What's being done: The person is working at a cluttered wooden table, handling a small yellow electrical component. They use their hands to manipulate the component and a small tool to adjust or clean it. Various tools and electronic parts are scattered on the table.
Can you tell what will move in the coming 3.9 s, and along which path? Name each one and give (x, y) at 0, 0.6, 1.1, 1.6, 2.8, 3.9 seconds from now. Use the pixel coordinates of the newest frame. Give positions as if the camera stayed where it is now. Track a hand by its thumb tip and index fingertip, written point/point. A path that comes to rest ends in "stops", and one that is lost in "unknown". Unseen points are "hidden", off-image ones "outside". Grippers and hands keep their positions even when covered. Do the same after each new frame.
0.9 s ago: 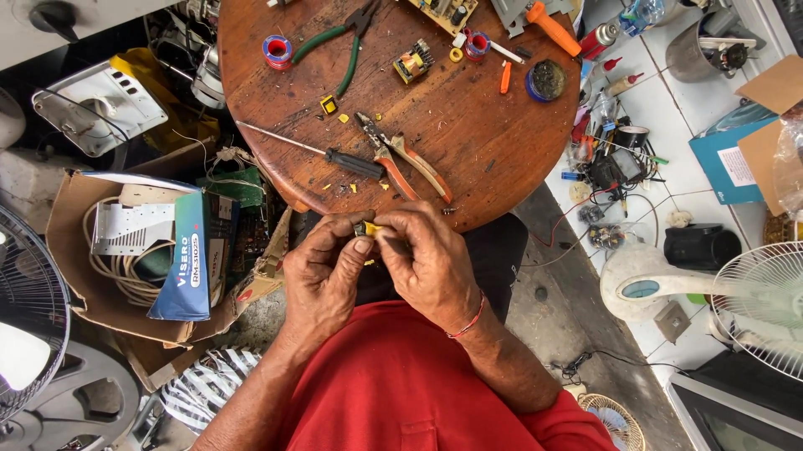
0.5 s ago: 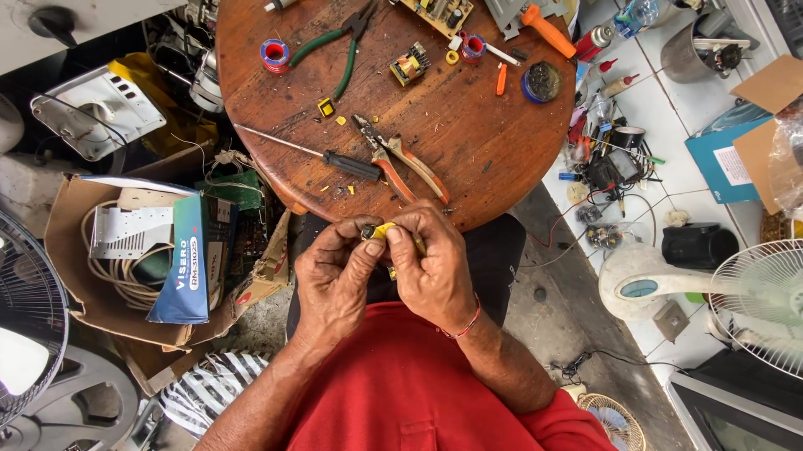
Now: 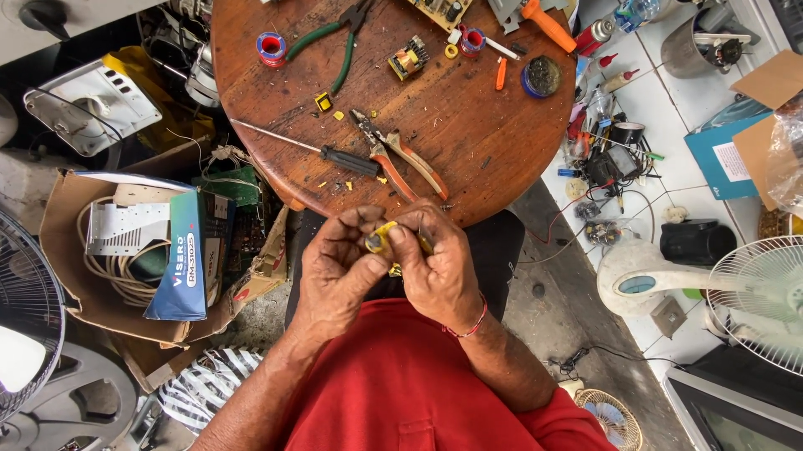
yellow utility knife: (409, 256) (409, 259) (413, 268) (420, 259) (459, 250) hidden
strip of yellow tape: (385, 229) (387, 232) (391, 235) (391, 238) (415, 252) hidden
left hand: (380, 250)/(377, 217) (383, 239)/(383, 220) (370, 240)/(387, 224) (392, 243)/(385, 226) (368, 249)/(364, 223) (362, 245)/(352, 223)
right hand: (400, 225)/(393, 236) (406, 226)/(391, 238) (411, 226)/(400, 233) (416, 231)/(403, 234) (422, 233)/(424, 226) (378, 267)/(374, 220)

